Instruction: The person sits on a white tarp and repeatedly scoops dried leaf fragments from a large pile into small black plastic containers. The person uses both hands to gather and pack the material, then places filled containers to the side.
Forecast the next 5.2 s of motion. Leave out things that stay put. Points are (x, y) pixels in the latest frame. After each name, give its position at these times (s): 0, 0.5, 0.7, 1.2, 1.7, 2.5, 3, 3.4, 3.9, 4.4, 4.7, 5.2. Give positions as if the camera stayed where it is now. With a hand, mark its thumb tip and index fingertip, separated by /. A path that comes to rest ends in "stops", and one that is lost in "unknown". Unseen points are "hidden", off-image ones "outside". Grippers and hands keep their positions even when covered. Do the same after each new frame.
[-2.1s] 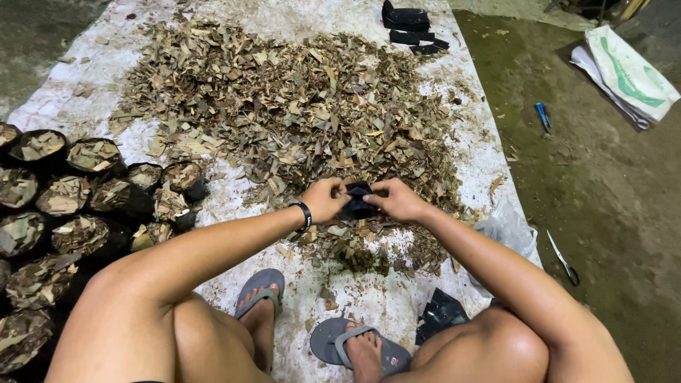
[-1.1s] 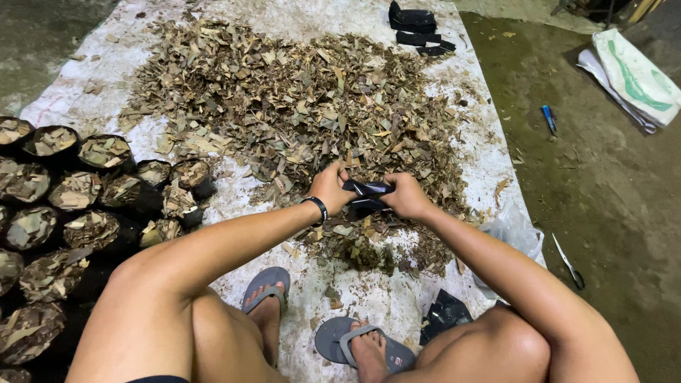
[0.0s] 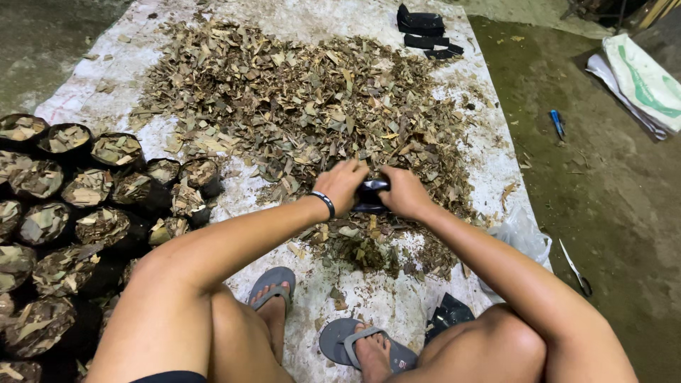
small black plastic planting bag: (370, 195) (360, 190) (368, 186) (368, 195) (367, 195) (388, 179) (377, 168) (396, 168) (399, 191) (399, 199) (393, 201) (401, 198)
left hand: (352, 194)/(365, 173) (334, 181)/(338, 174) (350, 185)/(351, 175) (349, 198)/(355, 177) (345, 194)/(352, 182) (388, 193)/(390, 180) (365, 185)/(361, 171) (387, 190)/(386, 176) (397, 205)/(388, 192) (388, 205)/(386, 199) (390, 214)/(388, 199) (393, 205)/(388, 191)
right hand: (384, 196)/(378, 180) (389, 194)/(393, 172) (378, 187)/(386, 177) (379, 192)/(389, 170) (362, 221)/(352, 206) (373, 208)/(375, 211) (377, 201)/(365, 195) (383, 199)/(376, 185) (383, 212)/(382, 207) (378, 216)/(379, 215) (379, 226)/(377, 219) (378, 219)/(376, 213)

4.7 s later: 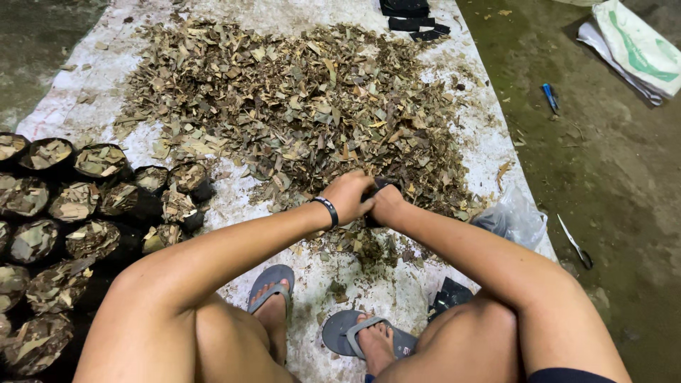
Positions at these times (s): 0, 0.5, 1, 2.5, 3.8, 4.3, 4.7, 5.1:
small black plastic planting bag: (379, 187) (385, 183) (368, 157) (363, 185) (336, 216) (332, 215) (336, 209) (310, 214)
left hand: (374, 201)/(372, 186) (375, 192)/(370, 178) (363, 184)/(352, 183) (355, 198)/(347, 198) (324, 202)/(337, 184) (325, 206)/(328, 193) (319, 216)/(327, 201) (295, 204)/(304, 199)
right hand: (369, 213)/(366, 207) (366, 207)/(363, 201) (363, 153)/(359, 154) (371, 214)/(372, 216) (350, 242)/(349, 234) (341, 256)/(332, 245) (356, 229)/(347, 224) (387, 187)/(379, 165)

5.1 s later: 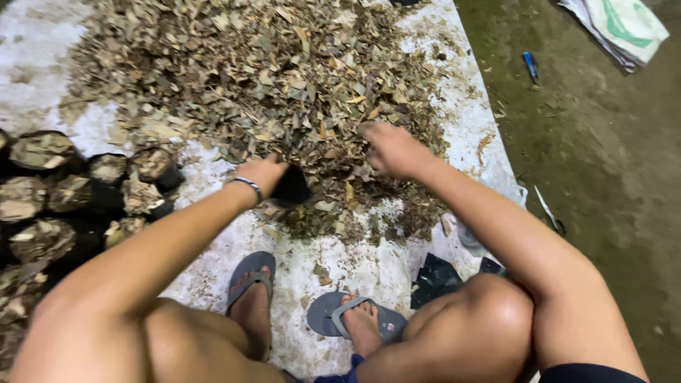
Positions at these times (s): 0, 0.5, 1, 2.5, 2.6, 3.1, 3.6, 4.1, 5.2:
small black plastic planting bag: (289, 186) (188, 173) (201, 145) (208, 147) (208, 148) (208, 147) (208, 148) (209, 148) (222, 147)
left hand: (273, 176)/(282, 170) (158, 169)/(170, 158) (177, 144)/(186, 133) (184, 146)/(193, 135) (184, 146)/(193, 137) (183, 146)/(192, 137) (183, 146)/(191, 138) (184, 148)/(191, 138) (200, 146)/(204, 137)
right hand: (371, 158)/(363, 134) (387, 214)/(413, 197) (347, 242)/(341, 217) (379, 198)/(385, 177) (372, 206)/(374, 184) (370, 233)/(368, 201) (365, 184)/(369, 169) (343, 233)/(322, 213) (310, 232)/(303, 192)

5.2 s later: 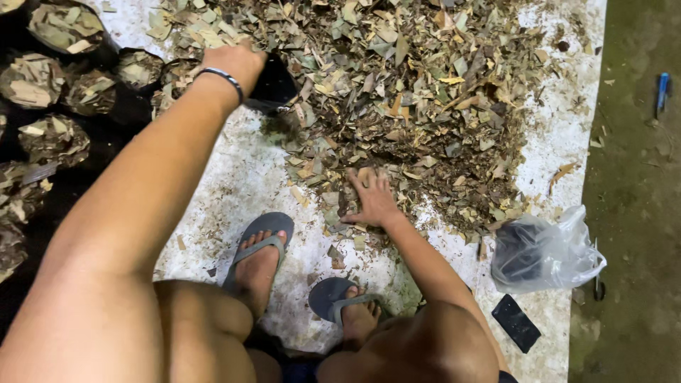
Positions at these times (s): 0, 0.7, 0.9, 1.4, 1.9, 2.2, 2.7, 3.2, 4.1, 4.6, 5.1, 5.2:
small black plastic planting bag: (272, 83) (281, 86) (280, 85) (280, 88) (286, 84) (285, 82) (283, 86) (283, 86) (286, 87) stops
left hand: (247, 73)/(254, 61) (259, 71)/(266, 66) (254, 72)/(265, 60) (259, 72)/(267, 67) (262, 72)/(271, 64) (259, 70)/(267, 62) (259, 71)/(266, 66) (257, 73)/(264, 67) (262, 72)/(271, 65) stops
right hand: (339, 220)/(346, 170) (398, 205)/(399, 188) (406, 209)/(413, 185) (375, 236)/(389, 185) (414, 213)/(402, 186) (393, 244)/(402, 188) (392, 227)/(404, 178) (367, 201)/(350, 179) (383, 221)/(416, 168) (400, 235)/(408, 181) (390, 221)/(376, 185) (401, 216)/(375, 187)

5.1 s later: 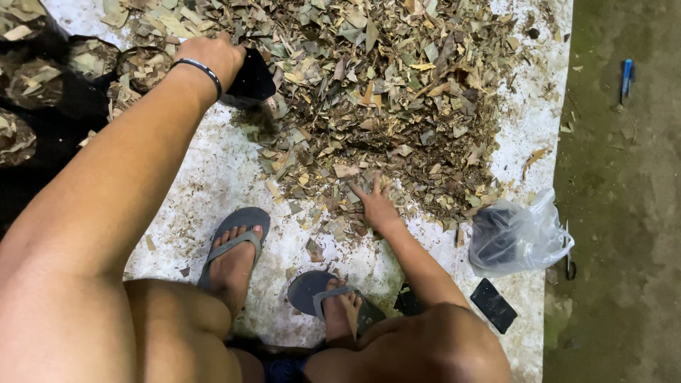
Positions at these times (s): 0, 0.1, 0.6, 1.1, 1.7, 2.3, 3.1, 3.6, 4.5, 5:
small black plastic planting bag: (250, 78) (252, 80) (272, 101) (348, 200) (379, 200) (388, 203) (378, 206) (380, 215) stops
handful of dried leaf fragments: hidden hidden hidden hidden (439, 205) (433, 196) (398, 202) (388, 215) hidden hidden
left hand: (221, 66)/(230, 58) (224, 67)/(232, 59) (246, 86)/(257, 79) (333, 189)/(338, 183) (359, 203)/(366, 183) (369, 209)/(378, 186) (372, 215)/(381, 184) (371, 207)/(381, 186) (372, 218)/(386, 200) (371, 221)/(382, 202)
right hand: (364, 213)/(349, 178) (376, 208)/(349, 179) (368, 204)/(356, 191) (395, 260)/(384, 248) (425, 215)/(427, 209) (428, 192)/(433, 184) (395, 208)/(409, 186) (402, 229)/(389, 199) (380, 220)/(378, 212) (380, 224)/(377, 218)

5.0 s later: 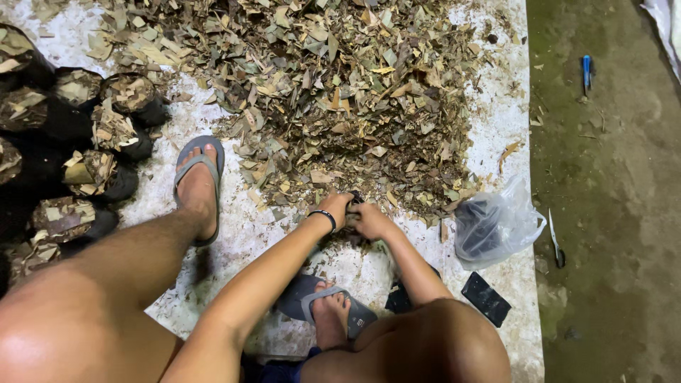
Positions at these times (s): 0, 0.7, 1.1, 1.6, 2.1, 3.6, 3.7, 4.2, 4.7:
small black plastic planting bag: (353, 211) (349, 211) (347, 215) (335, 206) (306, 174) (313, 171) (313, 172) (316, 177) (322, 190)
left hand: (343, 219)/(352, 201) (342, 219)/(347, 202) (338, 224)/(346, 208) (323, 212)/(329, 186) (296, 183)/(287, 154) (303, 185)/(294, 156) (304, 186)/(295, 157) (305, 191)/(298, 162) (311, 201)/(306, 173)
right hand: (352, 221)/(350, 217) (354, 221)/(345, 216) (348, 227)/(346, 224) (363, 236)/(384, 193) (345, 205)/(364, 173) (350, 225)/(351, 171) (356, 217)/(363, 171) (340, 238)/(329, 203) (352, 228)/(339, 217)

